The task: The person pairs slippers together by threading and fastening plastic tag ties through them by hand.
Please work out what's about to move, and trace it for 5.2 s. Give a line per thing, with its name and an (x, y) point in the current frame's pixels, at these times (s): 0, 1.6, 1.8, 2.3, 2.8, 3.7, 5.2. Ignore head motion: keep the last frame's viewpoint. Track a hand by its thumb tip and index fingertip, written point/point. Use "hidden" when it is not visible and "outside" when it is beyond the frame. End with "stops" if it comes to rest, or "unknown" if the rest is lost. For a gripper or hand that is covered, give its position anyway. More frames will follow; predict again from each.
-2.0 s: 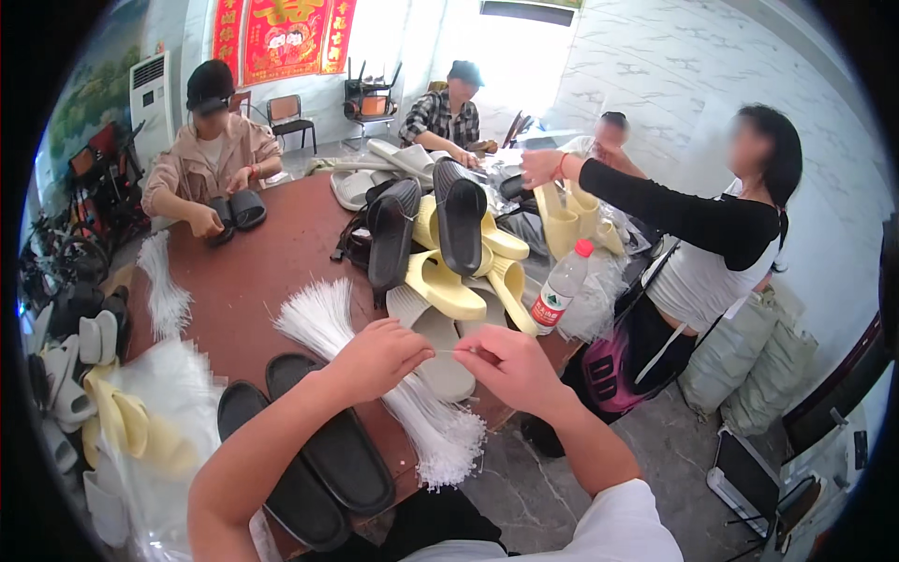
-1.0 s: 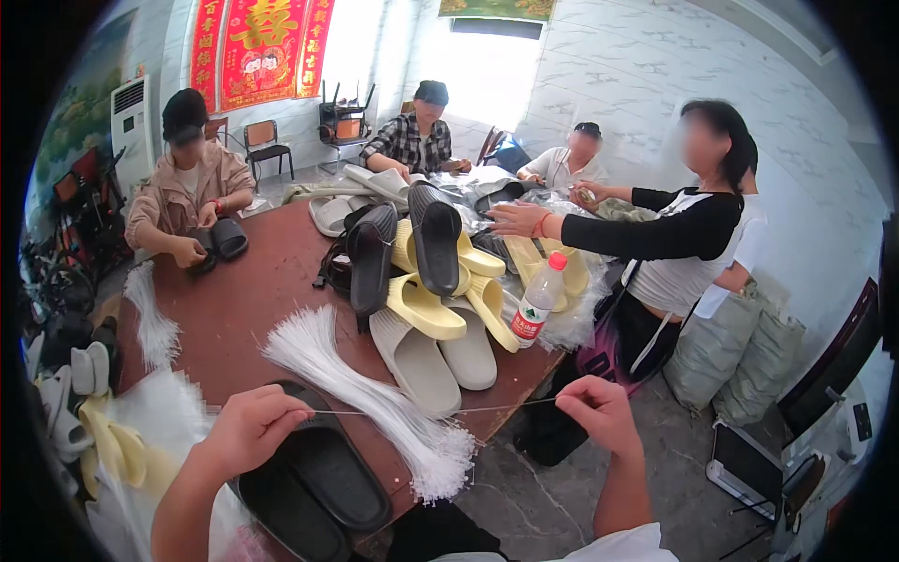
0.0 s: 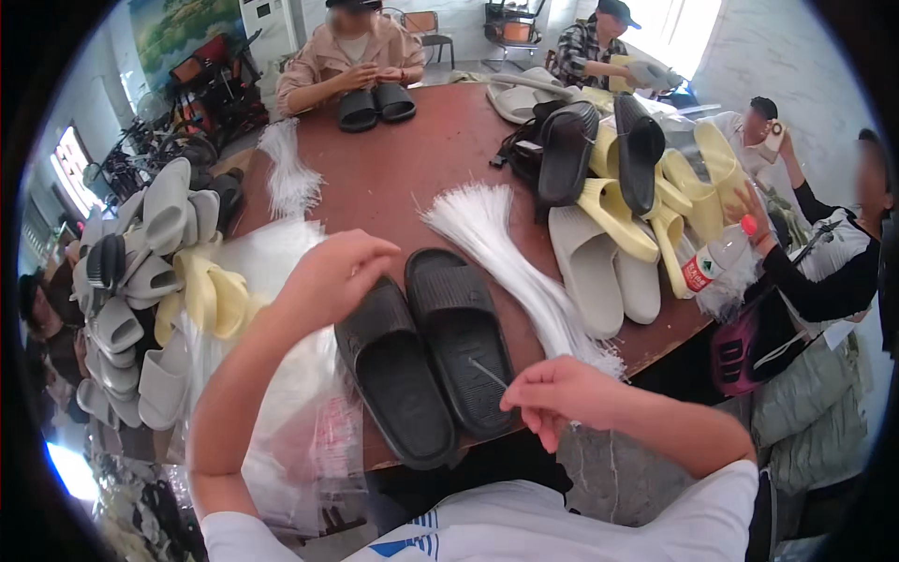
thin white plastic tag tie: (489, 374) hidden (376, 284) (361, 366) (366, 369) hidden (411, 319)
left hand: (391, 276)/(402, 264) (307, 286)/(305, 283) (332, 289)/(330, 291) (357, 295)/(360, 302) (365, 292)/(367, 296) (351, 313)/(353, 309) (399, 333)/(404, 323)
right hand: (514, 397)/(509, 414) (455, 360)/(443, 349) (421, 385)/(406, 373) (360, 340)/(361, 334) (366, 326)/(372, 331) (360, 353)/(366, 362) (428, 301)/(419, 312)

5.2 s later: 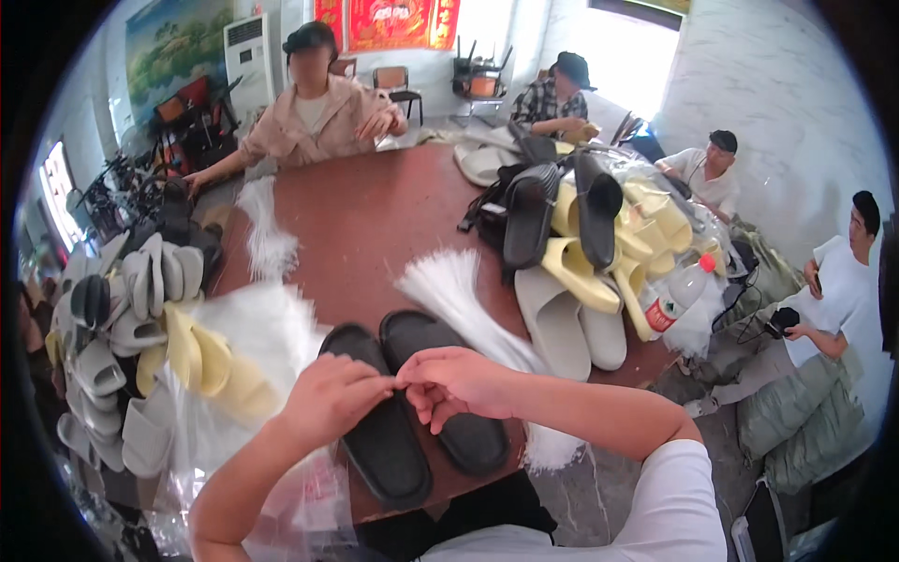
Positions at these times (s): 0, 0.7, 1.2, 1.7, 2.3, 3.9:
thin white plastic tag tie: (395, 385) (407, 375) hidden hidden (400, 421) (396, 413)
left hand: (384, 397)/(388, 389) (395, 386)/(398, 378) (397, 382)/(393, 375) (381, 398)/(380, 389) (394, 427)/(392, 416) (388, 419)/(385, 409)
right hand: (409, 368)/(401, 378) (420, 375)/(403, 346) (422, 382)/(403, 336) (405, 400)/(390, 386) (412, 439)/(393, 425) unknown

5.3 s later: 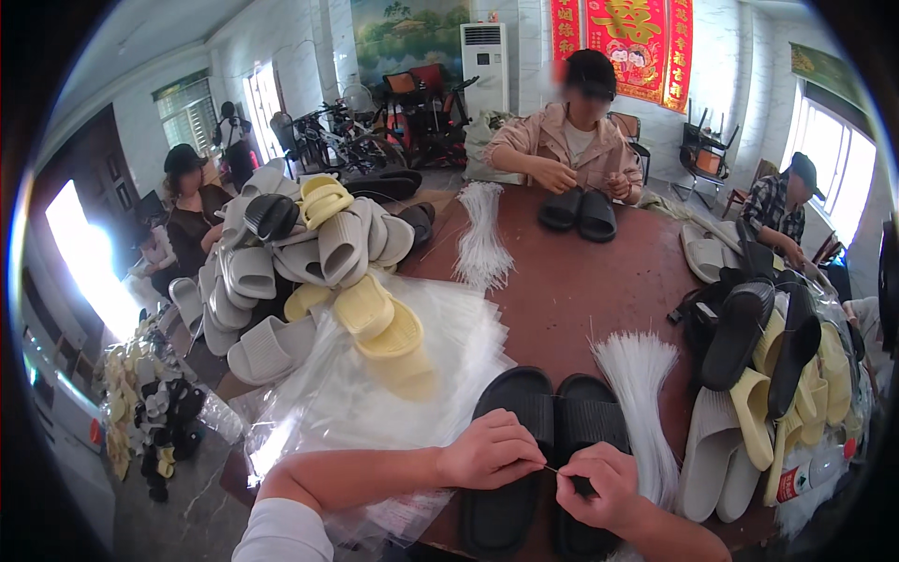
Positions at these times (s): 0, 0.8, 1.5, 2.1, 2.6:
thin white plastic tag tie: (551, 469) (551, 460) (550, 440) hidden hidden
black slipper: (506, 461) (506, 461) (506, 461) (530, 400) (819, 258)
black slipper: (590, 457) (590, 457) (590, 440) (610, 389) (843, 254)
left hand: (536, 467)/(540, 459) (537, 457)/(541, 450) (533, 433)/(540, 415) (504, 536)/(518, 554) (529, 500)/(553, 497)
right hand: (562, 474)/(568, 469) (562, 465)/(566, 457) (554, 502)/(568, 462) (556, 435)/(578, 391) (826, 232)/(839, 230)

